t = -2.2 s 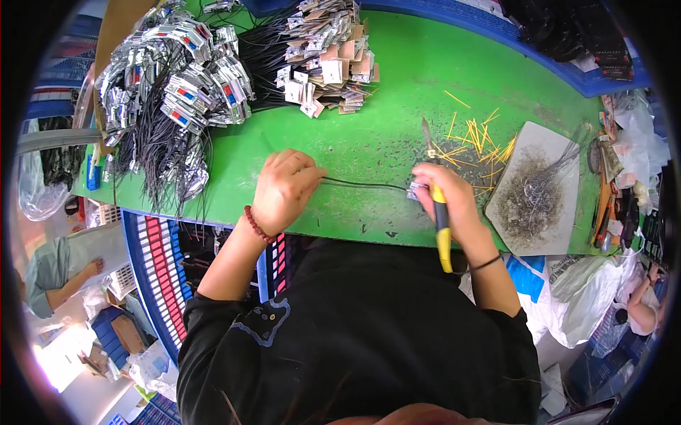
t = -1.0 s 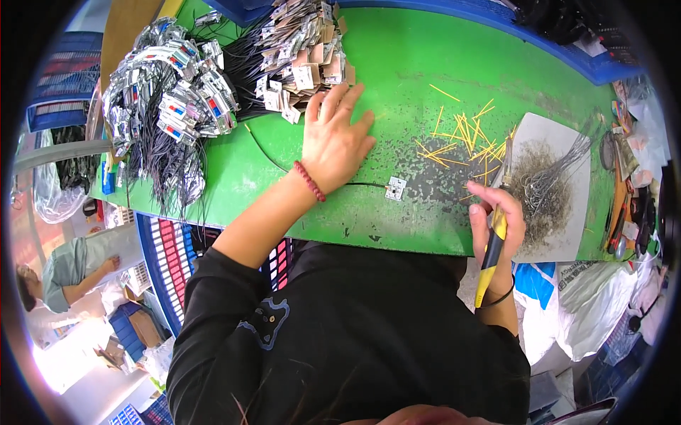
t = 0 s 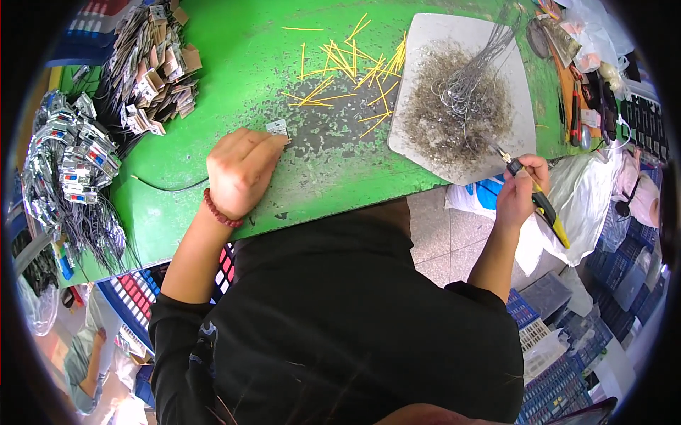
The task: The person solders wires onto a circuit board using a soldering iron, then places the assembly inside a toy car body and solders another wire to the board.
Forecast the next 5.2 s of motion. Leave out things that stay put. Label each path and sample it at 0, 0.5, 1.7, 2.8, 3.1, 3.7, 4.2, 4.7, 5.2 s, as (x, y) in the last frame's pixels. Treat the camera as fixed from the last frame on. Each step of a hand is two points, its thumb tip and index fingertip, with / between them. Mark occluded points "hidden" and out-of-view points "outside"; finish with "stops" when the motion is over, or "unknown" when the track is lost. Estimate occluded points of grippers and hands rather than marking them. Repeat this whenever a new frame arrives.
yellow and black soldering iron: (529, 186) (530, 170) (387, 159) (391, 166) (453, 163) (461, 163) (470, 163) (460, 164) (422, 163)
short yellow wire: hidden (261, 155) (277, 142) hidden hidden hidden hidden hidden (268, 153)
short yellow wire: hidden hidden hidden hidden hidden hidden hidden (325, 73) (290, 96)
left hand: (274, 149)/(283, 140) (249, 164)/(251, 154) (271, 147)/(266, 152) (270, 149)/(264, 148) (315, 115)/(311, 111) (316, 96)/(313, 90) (322, 80)/(316, 83) (303, 83)/(299, 74) (271, 102)/(266, 98)
right hand: (519, 170)/(522, 159) (516, 152)/(514, 143) (366, 155)/(368, 140) (367, 163)/(384, 139) (437, 153)/(451, 134) (448, 153)/(460, 135) (458, 153)/(470, 136) (447, 153)/(457, 134) (406, 156)/(417, 134)

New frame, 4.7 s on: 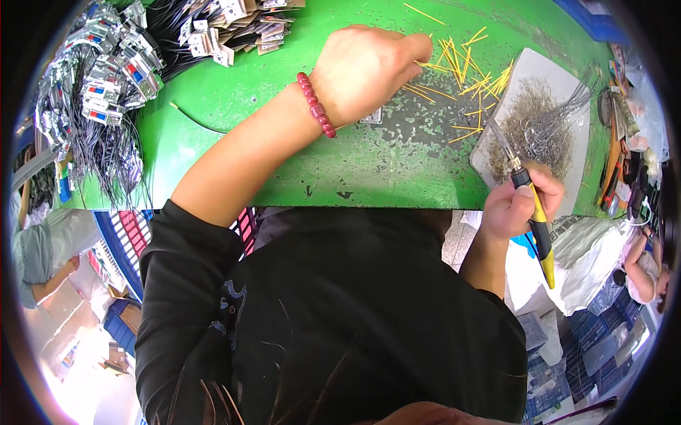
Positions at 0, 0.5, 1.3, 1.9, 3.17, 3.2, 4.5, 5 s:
yellow and black soldering iron: (530, 202) (507, 191) (460, 180) (461, 174) (446, 154) (446, 153) (606, 169) (514, 66)
short yellow wire: (431, 66) (385, 75) (360, 120) hidden (333, 130) stops
left hand: (412, 68)/(412, 58) (374, 73)/(371, 68) (352, 122)/(350, 119) (355, 120)/(350, 119) (161, 128)/(154, 126) (160, 116)/(151, 114) outside unknown
right hand: (525, 189)/(534, 174) (498, 181)/(508, 162) (437, 163)/(447, 151) (440, 158)/(456, 131) (421, 122)/(424, 97) (420, 123)/(423, 98) (439, 65)/(583, 13) (463, 27)/(470, 4)

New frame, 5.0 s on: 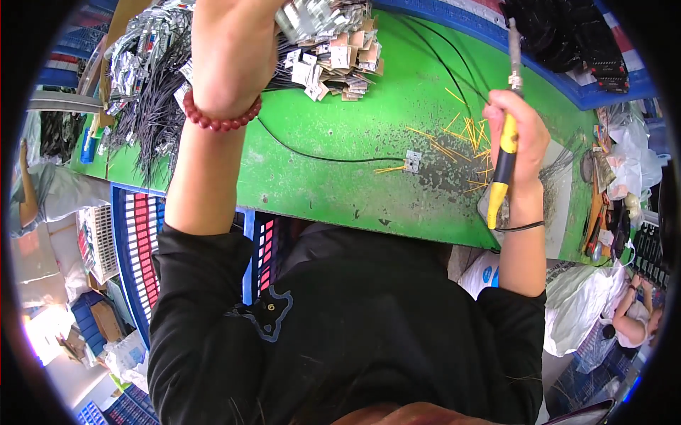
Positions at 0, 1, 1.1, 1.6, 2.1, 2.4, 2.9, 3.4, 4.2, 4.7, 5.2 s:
yellow and black soldering iron: (510, 130) (462, 188) (458, 185) (454, 190) (455, 187) (439, 176) (443, 194) (451, 197) (459, 206) (535, 271) (546, 282)
small circuit board with black lead: (412, 161) (412, 161) (412, 161) (412, 161) (412, 161) (412, 156) (415, 175) (421, 176) stops
chrome toy car part with black wires: (303, 16) (275, 131) (276, 129) (263, 126) (257, 128) (255, 127) (258, 126) (267, 135) (270, 139) (282, 140) (299, 143)
short yellow wire: (389, 171) hidden hidden hidden hidden hidden (403, 183) hidden hidden hidden hidden
short yellow wire: (388, 169) hidden hidden hidden hidden hidden (403, 182) hidden hidden hidden hidden
left hand: outside (414, 172)/(417, 166) (414, 184)/(417, 179) (400, 174)/(402, 170) (401, 180)/(403, 174) (399, 167)/(402, 160) (399, 174)/(398, 169) (411, 187)/(410, 183) (413, 194)/(412, 192) (408, 181)/(412, 178) (404, 178)/(406, 175)
right hand: (484, 107)/(490, 95) (437, 172)/(448, 156) (432, 172)/(440, 156) (431, 179)/(438, 159) (428, 177)/(436, 156) (418, 174)/(424, 146) (424, 187)/(423, 164) (422, 191)/(436, 164) (430, 192)/(446, 173) (537, 264)/(528, 243) (546, 268)/(547, 264)

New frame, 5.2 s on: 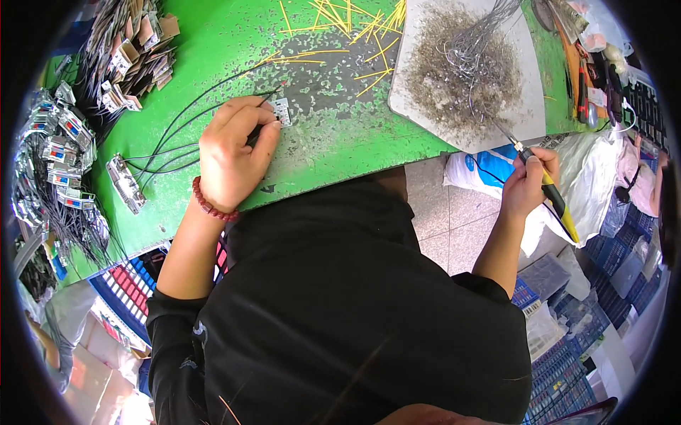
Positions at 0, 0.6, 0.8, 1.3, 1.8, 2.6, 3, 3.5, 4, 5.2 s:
yellow and black soldering iron: (539, 175) (542, 168) (524, 163) (401, 139) (401, 136) (399, 136) (399, 137) (410, 142) (351, 88) (357, 118)
left hand: (271, 123)/(268, 120) (270, 122)/(266, 120) (277, 119)/(273, 115) (280, 116)/(275, 115) (280, 115)/(276, 114) (280, 112)/(272, 112) (281, 108)/(273, 111) (281, 108)/(273, 110) (280, 110)/(271, 111) (279, 116)/(273, 110)
right hand: (533, 156)/(533, 150) (535, 150)/(535, 145) (517, 148)/(513, 138) (379, 128)/(383, 117) (376, 125)/(383, 113) (370, 123)/(378, 113) (372, 125)/(377, 112) (394, 128)/(399, 110) (315, 77)/(298, 49) (314, 103)/(311, 71)

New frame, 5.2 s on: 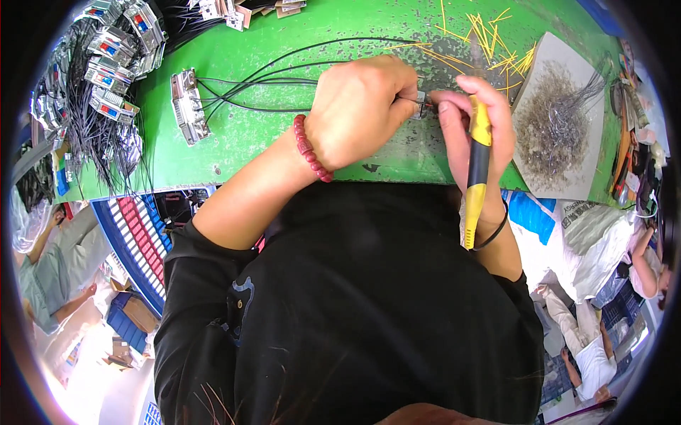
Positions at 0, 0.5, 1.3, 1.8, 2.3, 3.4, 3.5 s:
yellow and black soldering iron: (480, 138) (477, 134) (514, 168) (506, 168) stops
right hand: (441, 105)/(459, 79) (434, 103)/(452, 73) (508, 151)/(495, 116) (484, 152)/(493, 140) (482, 150)/(494, 140) stops

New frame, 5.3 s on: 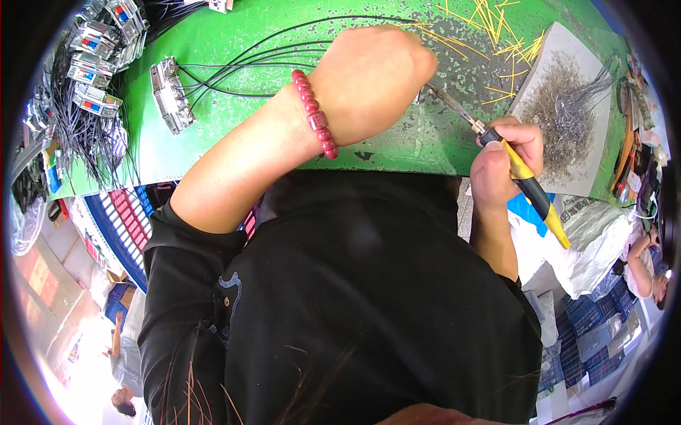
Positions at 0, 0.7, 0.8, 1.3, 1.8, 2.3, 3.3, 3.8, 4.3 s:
yellow and black soldering iron: (511, 164) (511, 164) (511, 165) (512, 155) (513, 151) (514, 155) (502, 126) (510, 114) (446, 107)
chrome toy car part with black wires: (171, 96) (171, 95) (171, 95) (171, 93) (169, 92) (169, 94) (156, 99) (159, 98) (162, 95)
left hand: (408, 78)/(399, 72) (409, 80)/(399, 75) (409, 82)/(401, 75) (403, 83)/(403, 72) (390, 37)/(388, 23) (385, 18)/(381, 12) (393, 66)/(391, 61) (396, 84)/(396, 79) (396, 108)/(396, 102)
right hand: (490, 144)/(500, 131) (493, 147)/(505, 133) (492, 145)/(502, 134) (494, 132)/(509, 114) (500, 132)/(511, 101) (505, 125)/(501, 93) (441, 82)/(477, 54) (455, 78)/(467, 49) (418, 105)/(406, 80)

